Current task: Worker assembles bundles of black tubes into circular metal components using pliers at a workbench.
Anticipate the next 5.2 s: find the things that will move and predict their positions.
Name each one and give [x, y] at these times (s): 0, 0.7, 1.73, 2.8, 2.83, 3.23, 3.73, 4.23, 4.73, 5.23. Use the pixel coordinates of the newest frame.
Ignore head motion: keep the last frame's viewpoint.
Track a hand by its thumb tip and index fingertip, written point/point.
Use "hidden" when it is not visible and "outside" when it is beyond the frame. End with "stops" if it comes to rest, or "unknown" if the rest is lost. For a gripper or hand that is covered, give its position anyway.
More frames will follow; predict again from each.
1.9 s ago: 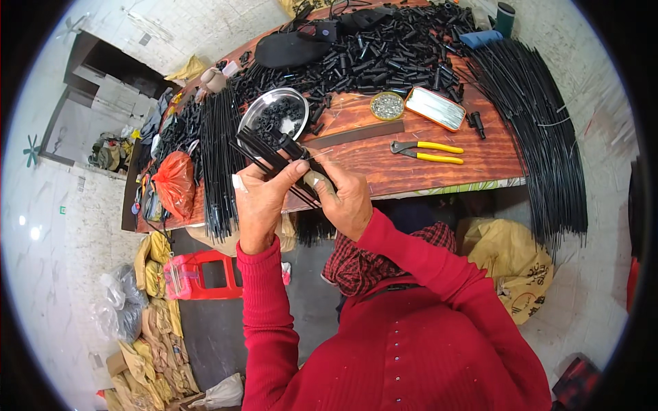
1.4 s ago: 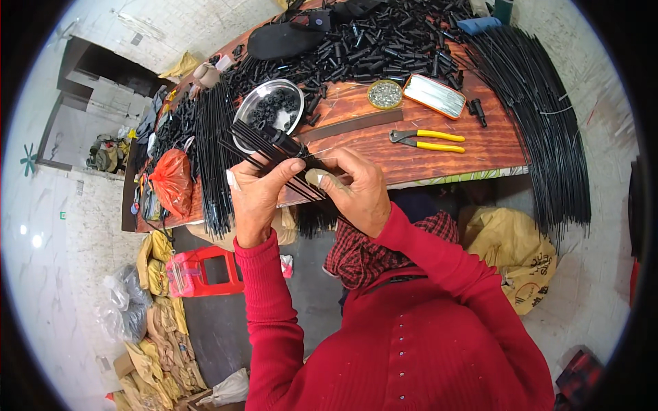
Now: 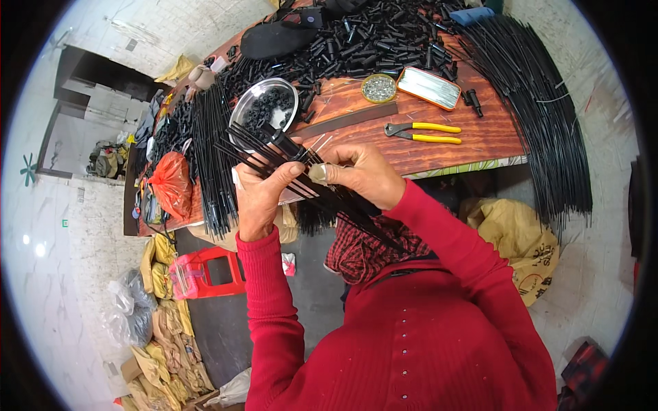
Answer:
bundle of black ribs wired to a plastic hub: [306, 181] [310, 177] [312, 181] [315, 182] [315, 182] [317, 181] [314, 182] [312, 184] [318, 182] [319, 187]
left hand: [303, 164]/[296, 143] [306, 157]/[297, 135] [302, 156]/[293, 132] [310, 161]/[298, 133] [311, 160]/[299, 133] [314, 157]/[303, 130] [308, 163]/[296, 137] [307, 162]/[296, 136] [311, 163]/[301, 137] [318, 164]/[308, 139]
right hand: [315, 174]/[317, 173] [312, 172]/[324, 169] [319, 167]/[326, 166] [324, 170]/[329, 167] [324, 170]/[329, 167] [326, 165]/[328, 160] [324, 167]/[323, 165] [325, 173]/[330, 165] [326, 167]/[334, 164] [329, 172]/[331, 164]

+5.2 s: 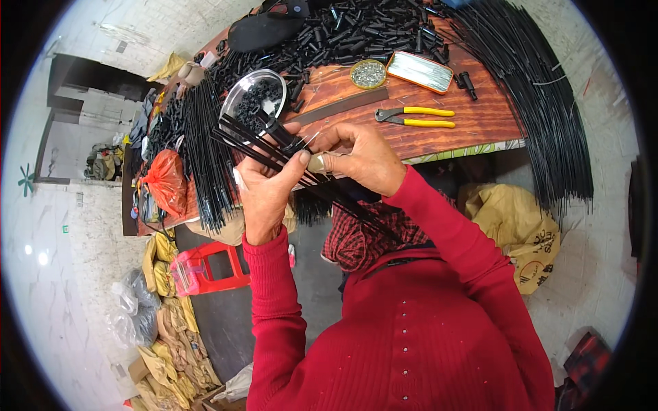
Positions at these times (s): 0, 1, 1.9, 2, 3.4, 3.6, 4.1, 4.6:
bundle of black ribs wired to a plastic hub: [307, 177] [296, 166] [316, 161] [317, 161] [321, 167] stops
left hand: [305, 153]/[294, 128] [295, 159]/[283, 123] [318, 149]/[307, 121] [318, 150]/[308, 122] [328, 151]/[316, 119] [327, 149]/[316, 119] [329, 143]/[320, 116] [331, 150]/[321, 122]
right hand: [318, 161]/[320, 152] [325, 176]/[307, 150] [359, 153]/[342, 134] [359, 153]/[343, 135] [347, 149]/[339, 154] [349, 163]/[347, 155] [344, 150]/[347, 139] [352, 159]/[342, 141]

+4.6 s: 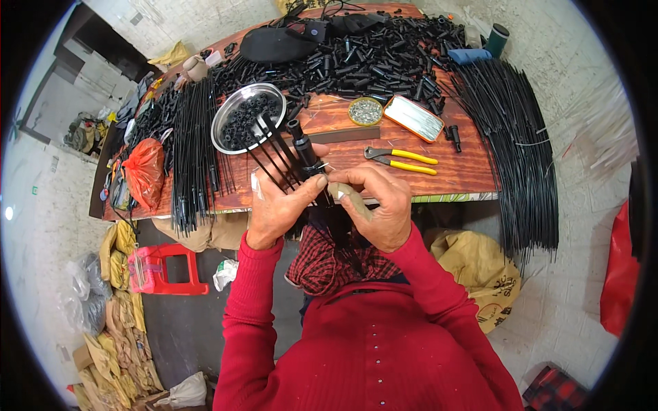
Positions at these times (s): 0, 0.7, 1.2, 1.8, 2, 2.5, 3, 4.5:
bundle of black ribs wired to a plastic hub: [318, 191] [302, 194] [304, 190] [314, 187] [315, 183] [318, 183] [317, 184] [315, 190]
left hand: [325, 178]/[321, 150] [307, 187]/[303, 151] [304, 185]/[299, 148] [323, 181]/[319, 151] [324, 172]/[317, 139] [328, 166]/[323, 138] [326, 166]/[320, 139] [326, 174]/[322, 147]
right hand: [344, 189]/[339, 172] [328, 185]/[328, 185] [319, 171]/[305, 163] [321, 171]/[325, 173] [327, 164]/[331, 172] [340, 165]/[336, 159] [348, 174]/[338, 155] [401, 172]/[408, 161]

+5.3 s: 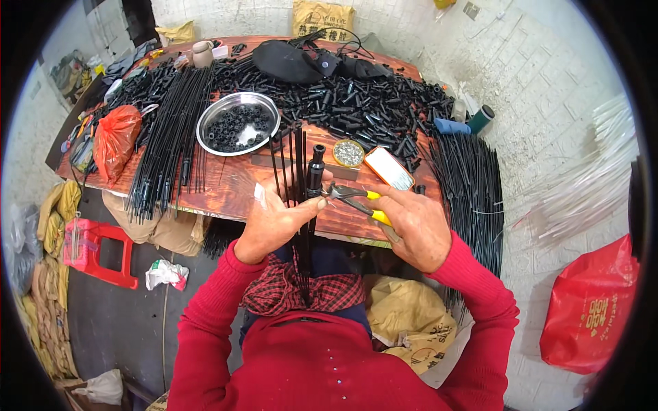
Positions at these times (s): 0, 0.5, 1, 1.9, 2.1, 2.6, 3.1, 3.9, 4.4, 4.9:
bundle of black ribs wired to a plastic hub: [304, 210] [309, 208] [310, 213] [306, 223] [310, 226] [311, 219] [307, 216] [303, 216] [304, 220] [305, 223]
yellow-handled pliers: [374, 206] [374, 195] [382, 204] [378, 221] [381, 242] [379, 221] [374, 225] [372, 221] [369, 235] [371, 236]
left hand: [324, 202]/[326, 175] [327, 199]/[330, 176] [330, 207]/[335, 179] [331, 223]/[334, 196] [331, 231]/[336, 205] [332, 216]/[337, 191] [329, 219]/[335, 194] [326, 218]/[329, 190] [327, 220]/[329, 197] [327, 224]/[332, 200]
right hand: [381, 223]/[373, 202] [392, 205]/[388, 189] [403, 204]/[408, 203] [380, 233]/[397, 225] [376, 236]/[389, 265] [394, 249]/[401, 209] [389, 250]/[383, 247] [398, 241]/[401, 220] [397, 223]/[386, 269] [392, 262]/[377, 246]

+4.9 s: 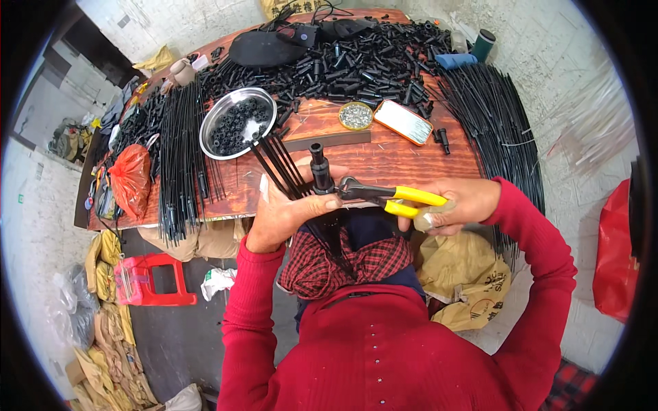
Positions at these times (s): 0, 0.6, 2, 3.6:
bundle of black ribs wired to a plastic hub: [316, 204] [314, 205] [303, 201] [306, 202]
yellow-handled pliers: [392, 199] [392, 192] [368, 195] [327, 166]
left hand: [339, 199]/[339, 172] [339, 199]/[338, 174] [318, 198]/[311, 157] [317, 196]/[309, 177]
right hand: [418, 224]/[401, 209] [414, 203]/[392, 202] [386, 207]/[373, 201] [313, 192]/[310, 178]

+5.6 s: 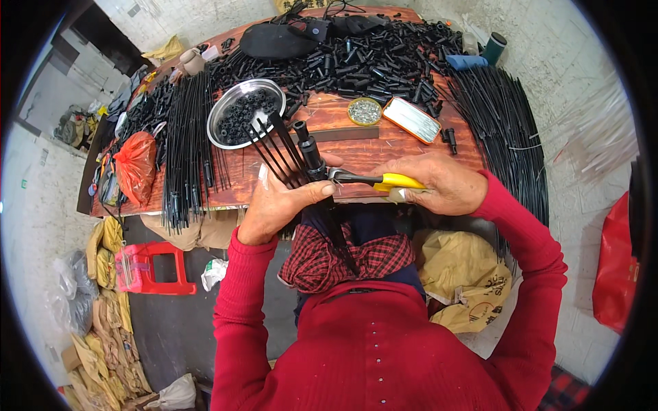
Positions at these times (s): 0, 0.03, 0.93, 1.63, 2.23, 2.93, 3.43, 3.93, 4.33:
yellow-handled pliers: [379, 182] [380, 182] [370, 206] [383, 209] [381, 200] [392, 210] [385, 202] [392, 200] [393, 203]
left hand: [336, 188]/[332, 165] [336, 187]/[332, 165] [322, 197]/[323, 170] [330, 202]/[329, 175] [330, 200]/[325, 174] [347, 207]/[350, 174] [340, 196]/[339, 169] stops
right hand: [396, 197]/[380, 180] [395, 198]/[379, 180] [382, 212]/[379, 234] [404, 202]/[399, 240] [403, 213]/[396, 216] [410, 202]/[400, 237] [401, 235]/[389, 221] [411, 213]/[383, 207] [400, 214]/[386, 223]

